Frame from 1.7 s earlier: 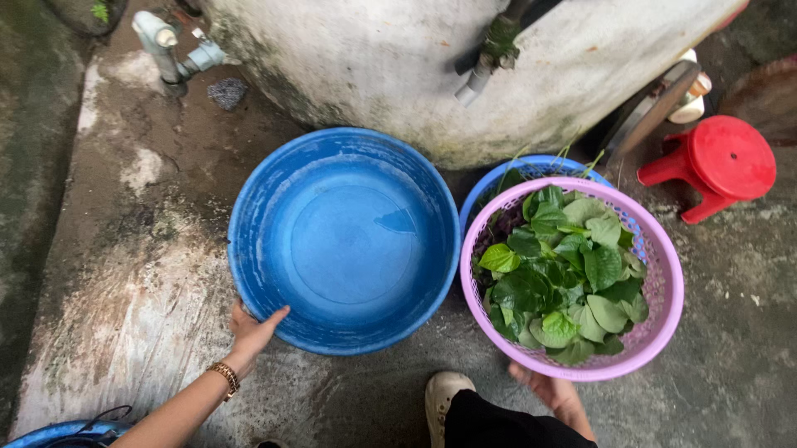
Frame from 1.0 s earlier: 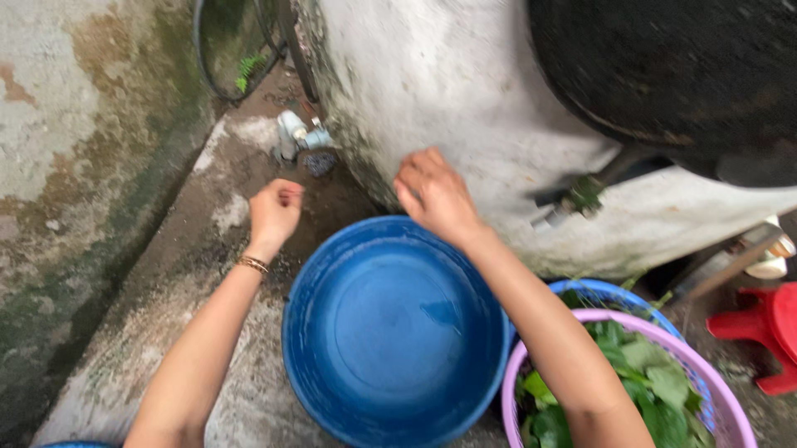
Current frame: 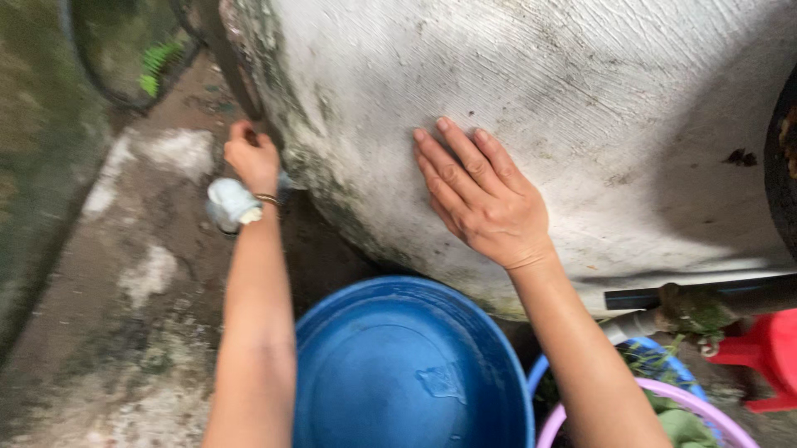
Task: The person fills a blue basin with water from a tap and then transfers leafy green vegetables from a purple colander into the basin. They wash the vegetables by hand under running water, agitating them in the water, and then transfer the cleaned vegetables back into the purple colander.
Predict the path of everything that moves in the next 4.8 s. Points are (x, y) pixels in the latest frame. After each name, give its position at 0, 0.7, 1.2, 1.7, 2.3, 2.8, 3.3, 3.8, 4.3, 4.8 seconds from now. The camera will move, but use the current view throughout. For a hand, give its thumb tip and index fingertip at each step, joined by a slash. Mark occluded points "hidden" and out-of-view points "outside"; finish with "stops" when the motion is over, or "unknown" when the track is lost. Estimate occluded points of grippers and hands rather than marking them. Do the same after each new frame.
purple plastic colander: (660, 423) (660, 423) (660, 423) (660, 423) (660, 423) (660, 423) (660, 423) (660, 423) (653, 417) (573, 399)
bunch of green and purple leaves: (679, 426) (679, 426) (679, 426) (679, 426) (679, 426) (679, 426) (679, 426) (679, 426) (650, 443) outside
red tap valve handle: (252, 134) (249, 125) (240, 136) (236, 127) (261, 140) hidden hidden hidden hidden hidden
left hand: (260, 125)/(250, 119) (250, 112)/(249, 124) (253, 119)/(230, 122) (266, 115)/(228, 108) (370, 270)/(373, 266) (362, 313)/(375, 317) (384, 314)/(390, 309) (388, 319)/(390, 310) (413, 346)/(413, 332) (377, 354)/(369, 342)
right hand: (436, 176)/(424, 144) (434, 164)/(430, 132) (432, 168)/(426, 132) (430, 163)/(428, 125) (458, 207)/(443, 175) (369, 330)/(365, 329) (400, 357)/(397, 337) outside outside (676, 420)/(718, 353)

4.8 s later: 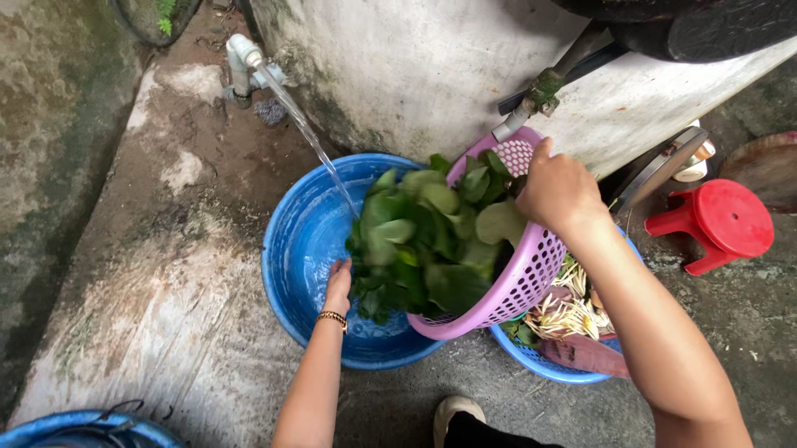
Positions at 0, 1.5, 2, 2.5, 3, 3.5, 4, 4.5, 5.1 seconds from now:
purple plastic colander: (498, 243) (467, 180) (430, 216) (450, 157) (397, 223) (391, 126) (388, 145) (351, 89) (250, 235)
bunch of green and purple leaves: (430, 243) (328, 332) stops
left hand: (353, 258)/(348, 257) (360, 236)/(346, 224) (420, 226)/(414, 184) (383, 230)/(380, 225) (377, 165)/(368, 167) (508, 278)/(506, 276) (527, 307)/(529, 292) (219, 203)/(222, 191) (211, 252)/(218, 236)
right hand: (534, 187)/(554, 138) (414, 119)/(371, 74) (474, 158)/(434, 90) (520, 154)/(478, 103) (511, 216)/(470, 154) (502, 141)/(485, 80) (503, 142)/(508, 85) (460, 185)/(441, 148) (341, 272)/(309, 265)

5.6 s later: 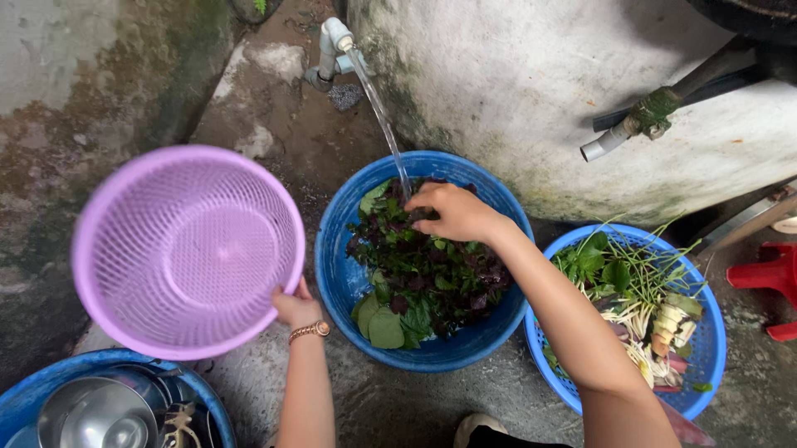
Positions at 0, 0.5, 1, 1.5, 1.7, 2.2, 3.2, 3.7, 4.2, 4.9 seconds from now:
left hand: (276, 284)/(281, 274) (307, 269)/(286, 277) (365, 258)/(340, 256) (397, 259)/(382, 261) (397, 248)/(392, 240) (373, 250)/(347, 245) (401, 234)/(388, 213) (388, 211)/(378, 212) (415, 233)/(403, 226) (405, 204)/(395, 208)
right hand: (419, 228)/(408, 210) (442, 233)/(446, 206) (402, 290)/(396, 254) (412, 272)/(417, 247) (416, 263)/(415, 238) (471, 261)/(483, 245) (415, 239)/(415, 205) (390, 238)/(389, 216) (447, 241)/(457, 216) (424, 216)/(424, 210)

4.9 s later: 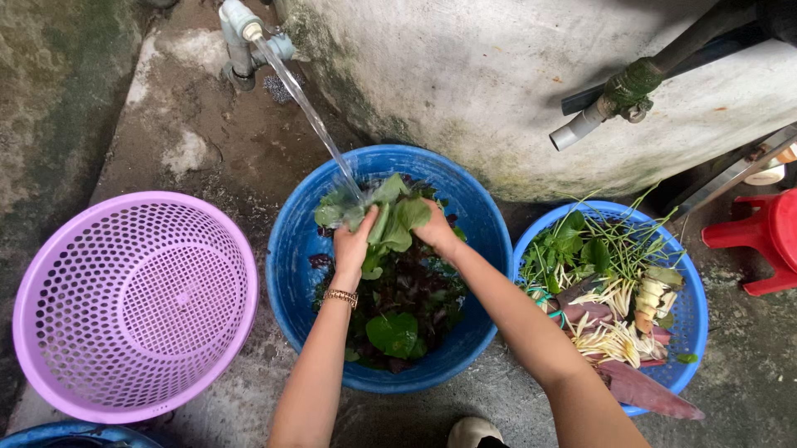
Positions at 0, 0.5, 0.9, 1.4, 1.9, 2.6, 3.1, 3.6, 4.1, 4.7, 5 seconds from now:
bunch of green and purple leaves: (389, 261) (389, 268) (391, 272) (392, 279) (396, 283) (401, 274) (405, 285) (396, 278) (396, 305) (396, 308) (390, 275)
left hand: (375, 211)/(366, 215) (354, 211)/(357, 208) (357, 236)/(335, 219) (362, 261)/(331, 267) (365, 223)/(360, 228) (384, 207)/(368, 205) (394, 219)/(387, 215) (357, 229)/(325, 215) (378, 294)/(367, 271) (379, 284)/(384, 284) (382, 251)/(374, 239)
right hand: (400, 218)/(399, 211) (383, 204)/(380, 196) (401, 247)/(399, 223) (374, 257)/(387, 221) (399, 226)/(409, 227) (389, 235)/(390, 216) (393, 238)/(389, 219) (426, 212)/(446, 209) (420, 285)/(403, 271) (406, 291)/(404, 282) (404, 246)/(409, 228)

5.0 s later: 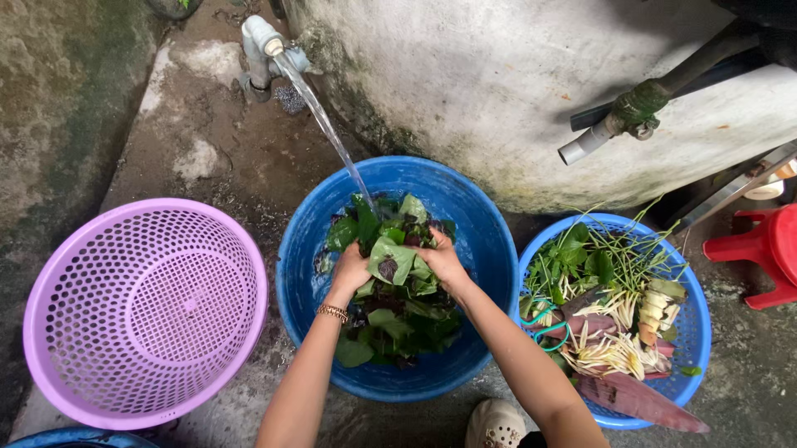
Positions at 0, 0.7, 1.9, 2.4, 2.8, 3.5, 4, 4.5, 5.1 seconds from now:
left hand: (385, 253)/(377, 241) (367, 233)/(357, 219) (388, 258)/(353, 259) (373, 247)/(366, 242) (341, 250)/(316, 258) (387, 254)/(372, 267) (388, 266)/(351, 231) (374, 252)/(345, 230) (362, 265)/(329, 251)
right hand: (407, 248)/(411, 230) (393, 240)/(398, 218) (408, 270)/(427, 248) (421, 220)/(428, 231) (440, 277)/(460, 240) (404, 279)/(414, 268) (441, 243)/(423, 207) (397, 314)/(364, 306) (423, 260)/(453, 231)

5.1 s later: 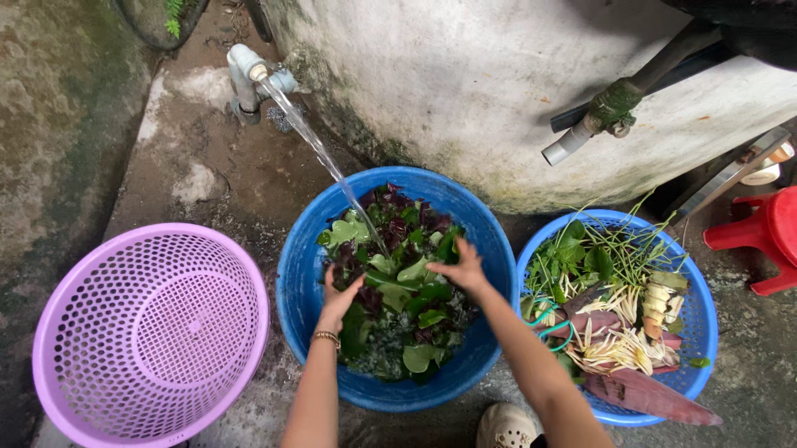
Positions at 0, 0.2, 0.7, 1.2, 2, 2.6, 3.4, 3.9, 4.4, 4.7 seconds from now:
bunch of green and purple leaves: (396, 280) (396, 283) (397, 276) (390, 279) (395, 277) (398, 267) (394, 281) (395, 300) (402, 293) (400, 300)
left hand: (364, 279)/(332, 266) (382, 291)/(368, 289) (388, 247)/(378, 243) (381, 302)/(380, 313) (381, 254)/(362, 251) (387, 271)/(357, 271) (355, 252)/(320, 237) (354, 245)/(346, 250) (393, 310)/(380, 292) (366, 268)/(355, 234)
right hand: (425, 269)/(454, 238) (388, 297)/(399, 256) (418, 229)/(419, 225) (404, 324)/(425, 304) (414, 232)/(412, 215) (398, 283)/(407, 258) (431, 238)/(429, 220) (384, 260)/(391, 234) (424, 278)/(411, 267) (387, 253)/(363, 241)

